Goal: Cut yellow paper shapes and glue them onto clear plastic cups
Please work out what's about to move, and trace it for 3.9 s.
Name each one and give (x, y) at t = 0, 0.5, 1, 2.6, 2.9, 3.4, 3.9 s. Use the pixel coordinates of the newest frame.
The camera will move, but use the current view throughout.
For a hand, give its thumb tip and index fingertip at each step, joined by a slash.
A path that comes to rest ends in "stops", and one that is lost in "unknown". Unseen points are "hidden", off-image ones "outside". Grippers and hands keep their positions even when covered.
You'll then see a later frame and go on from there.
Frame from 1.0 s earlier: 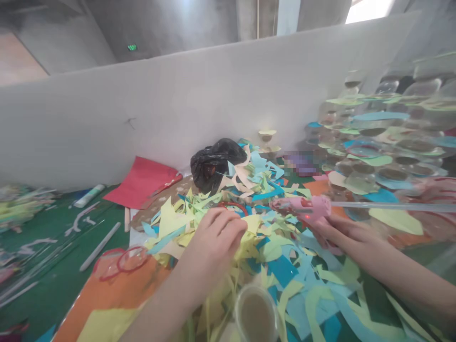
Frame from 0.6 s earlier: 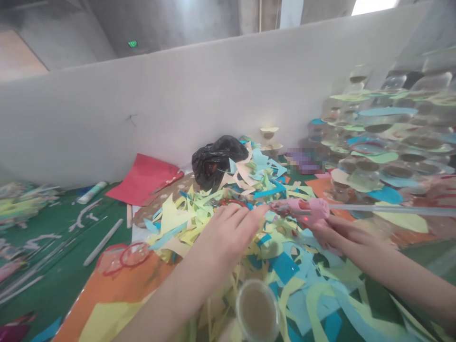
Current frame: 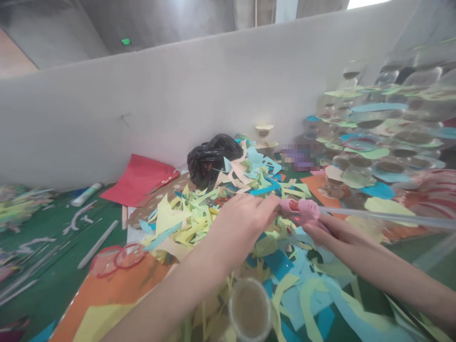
pink hot glue gun: (303, 211) (304, 210) (303, 209) (312, 198) (304, 205) (312, 218) (307, 228)
left hand: (276, 215)/(277, 211) (278, 213)/(282, 210) (276, 210)/(280, 211) (225, 207)/(231, 209) (232, 214)/(237, 210) (228, 214)/(231, 212) (237, 219)/(235, 224)
right hand: (301, 223)/(292, 223) (301, 224)/(300, 232) (301, 223)/(313, 241) (311, 209)/(305, 208) (312, 216)/(307, 204) (323, 223)/(321, 218) (301, 240)/(293, 225)

